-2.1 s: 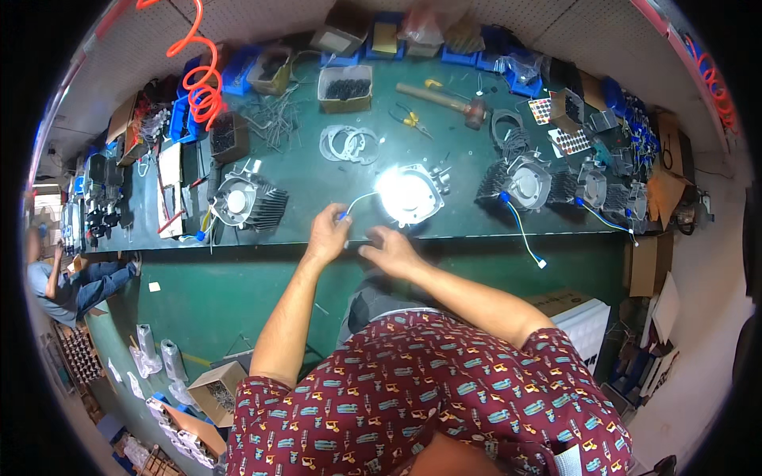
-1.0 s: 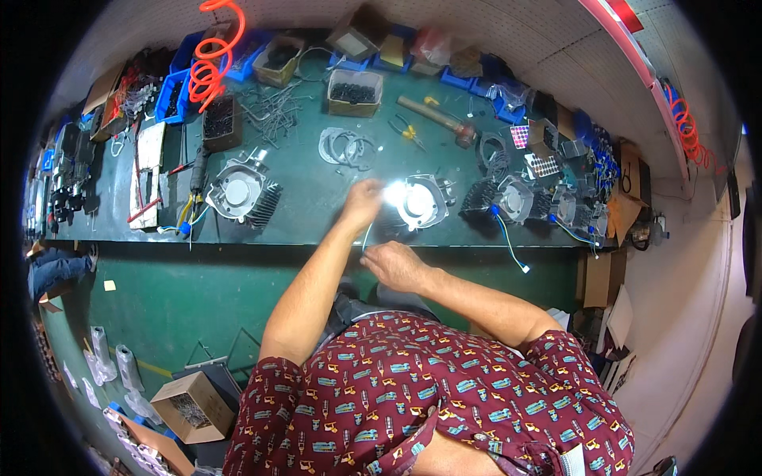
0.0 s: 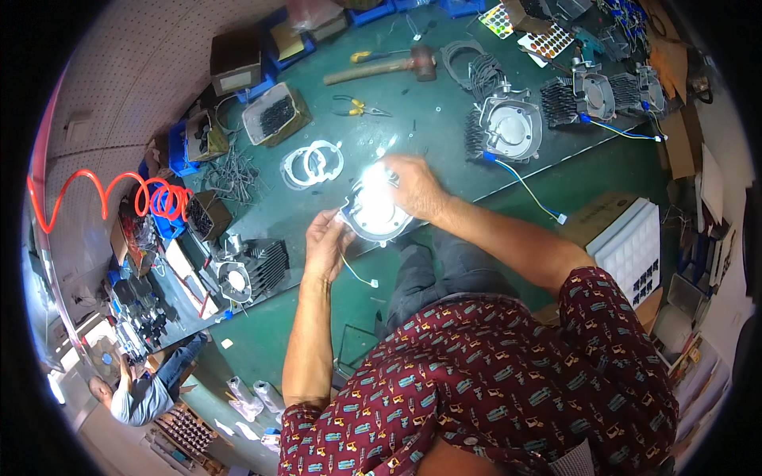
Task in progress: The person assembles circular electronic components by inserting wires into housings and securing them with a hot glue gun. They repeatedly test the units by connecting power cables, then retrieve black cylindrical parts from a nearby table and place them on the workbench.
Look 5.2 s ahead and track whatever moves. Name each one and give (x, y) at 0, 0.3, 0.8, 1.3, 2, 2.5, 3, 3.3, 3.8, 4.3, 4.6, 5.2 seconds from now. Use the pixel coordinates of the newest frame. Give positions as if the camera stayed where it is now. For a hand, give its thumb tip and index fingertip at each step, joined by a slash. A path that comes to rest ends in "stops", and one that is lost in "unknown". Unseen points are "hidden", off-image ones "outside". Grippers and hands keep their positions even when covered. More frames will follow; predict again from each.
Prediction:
left hand: (341, 217)/(342, 209) (344, 226)/(337, 210) (337, 230)/(333, 217) (336, 230)/(333, 218) (337, 228)/(342, 230) (341, 239)/(332, 242) (340, 237)/(344, 245) (343, 234)/(338, 236) (338, 241)/(345, 248) (346, 243)/(352, 252) (347, 249)/(343, 244) (341, 233)/(349, 245)
right hand: (373, 186)/(377, 171) (372, 184)/(378, 171) (373, 191)/(376, 176) (371, 191)/(373, 178) (372, 190)/(373, 175) (368, 195)/(372, 181) (369, 194)/(371, 180) (368, 195)/(371, 181) (366, 201)/(366, 188) (373, 195)/(367, 183) (378, 192)/(368, 181) (370, 196)/(366, 181)

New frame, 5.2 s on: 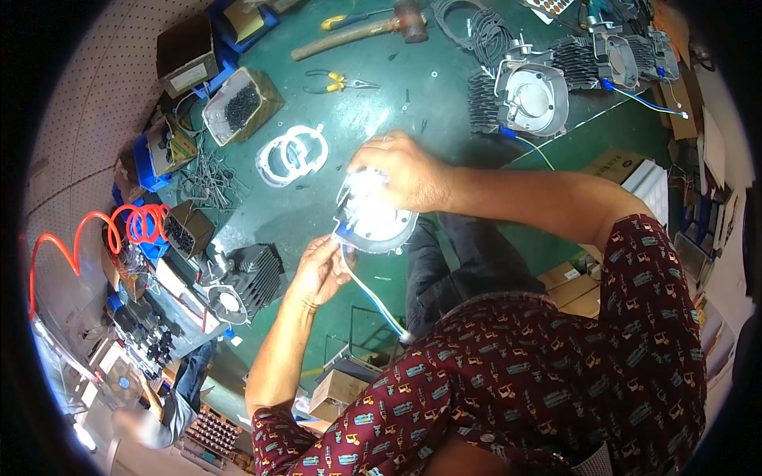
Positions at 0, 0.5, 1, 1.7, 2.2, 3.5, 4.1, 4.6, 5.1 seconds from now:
round finned metal housing with wire lead: (376, 212) (381, 203) (378, 198) (381, 198) (390, 194) stops
round finned metal housing with wire lead: (244, 284) (244, 284) (244, 284) (244, 284) (244, 284) (262, 255) (261, 253) (269, 244) (255, 269)
left hand: (335, 235)/(346, 248) (345, 237)/(356, 243) (348, 228)/(346, 228) (339, 227)/(355, 231) (240, 325)/(227, 318) (256, 319)/(256, 313) (252, 311)/(247, 302) (255, 284)/(242, 275) (241, 298)/(241, 290)
right hand: (364, 191)/(358, 173) (368, 183)/(360, 166) (358, 181)/(356, 160) (362, 184)/(352, 162) (340, 180)/(328, 151) (255, 328)/(263, 337) (259, 331)/(273, 328) (267, 341)/(279, 331) (224, 268)/(223, 243)

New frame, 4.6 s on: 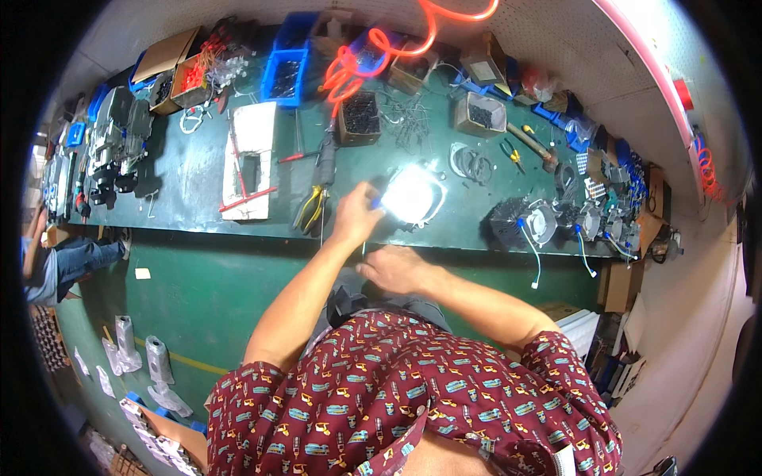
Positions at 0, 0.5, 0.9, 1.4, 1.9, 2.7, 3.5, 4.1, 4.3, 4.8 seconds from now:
round finned metal housing with wire lead: (411, 196) (388, 202) (388, 204) (390, 208) stops
left hand: (382, 211)/(374, 196) (357, 211)/(356, 205) (359, 218)/(358, 216) (366, 226)/(360, 214) (360, 231)/(354, 220) (366, 225)/(363, 218) (364, 224)/(362, 218) (360, 216)/(364, 221) (364, 222)/(364, 229) (362, 229)/(354, 229)
right hand: (364, 266)/(376, 267) (403, 173)/(407, 160) (402, 176)/(404, 163) (402, 179)/(404, 165) (403, 179)/(406, 164) (404, 179)/(408, 165) stops

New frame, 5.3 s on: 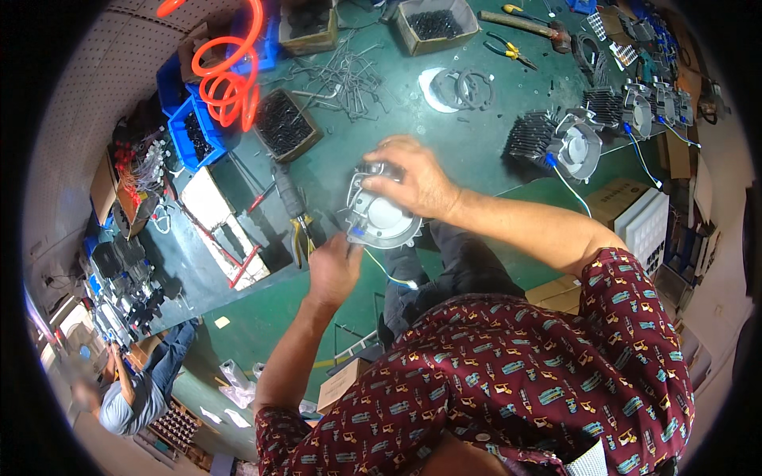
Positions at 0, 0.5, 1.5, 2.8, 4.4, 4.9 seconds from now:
left hand: (360, 246)/(350, 246) (363, 245)/(344, 232) (357, 244)/(349, 232) (351, 242)/(353, 238) (337, 220)/(339, 219) (351, 207)/(348, 213)
right hand: (369, 187)/(370, 160) (370, 185)/(371, 159) (370, 186)/(371, 161) (369, 182)/(371, 158) (380, 173)/(383, 130) (393, 170)/(391, 143)

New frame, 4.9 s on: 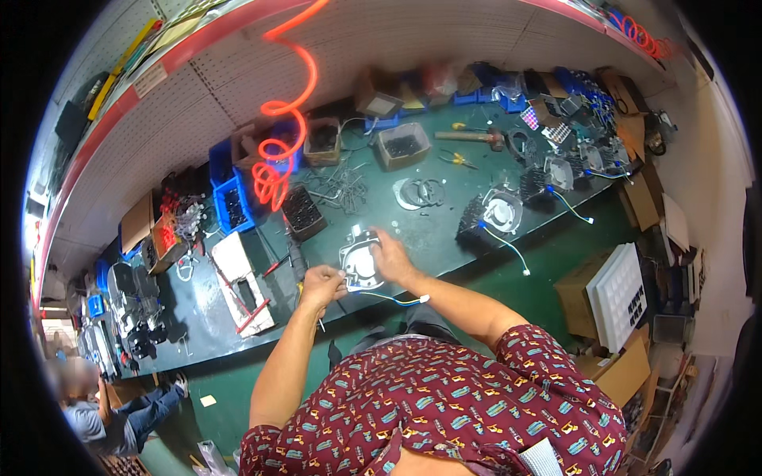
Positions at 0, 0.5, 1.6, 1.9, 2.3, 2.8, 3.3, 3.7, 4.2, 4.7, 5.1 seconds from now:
thin pale gasket ring: hidden hidden hidden hidden hidden (222, 221) (223, 222) (355, 256) (362, 254) (371, 249) (364, 261)
left hand: (344, 272)/(342, 277) (351, 268)/(350, 271) (234, 262)/(234, 258) (214, 240)/(211, 233) (216, 230)/(214, 231) (212, 234)/(212, 234) (214, 244)/(213, 242) (321, 288)/(323, 283) (331, 283)/(329, 271) (343, 264)/(341, 265) (341, 273)/(340, 273)
right hand: (374, 246)/(372, 229) (379, 244)/(377, 224) (475, 310)/(477, 312) (485, 329)/(485, 329) (464, 342)/(467, 341) (450, 337)/(454, 337) (487, 261)/(487, 262) (409, 242)/(393, 252) (397, 257)/(392, 241) (400, 257)/(400, 250) (390, 264)/(390, 259)

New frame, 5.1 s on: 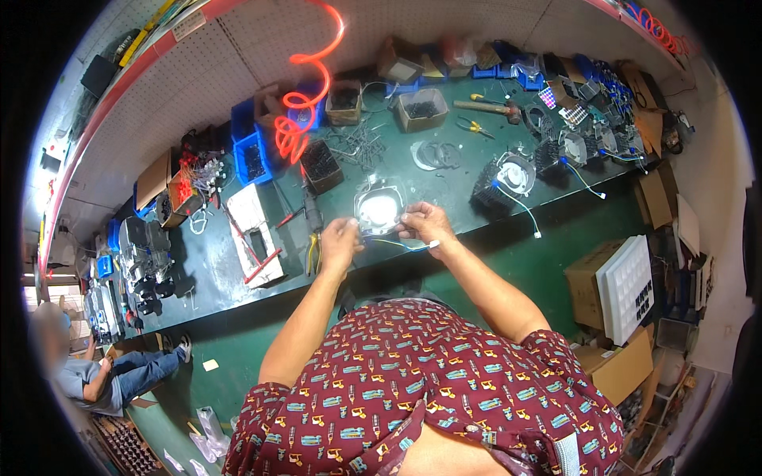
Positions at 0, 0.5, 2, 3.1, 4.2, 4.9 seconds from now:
gray gasket ring: (536, 120) (536, 120) (536, 120) (536, 120) (529, 117) (567, 108)
left hand: (354, 223)/(354, 224) (356, 229)/(356, 232) (330, 204)/(329, 212) (535, 125)/(533, 123) (537, 137)/(530, 129) (553, 102)/(550, 102)
right hand: (404, 216)/(404, 212) (409, 229)/(410, 221) (466, 261)/(469, 256) (571, 334)/(569, 337) (586, 296)/(583, 299) (618, 220)/(616, 219)

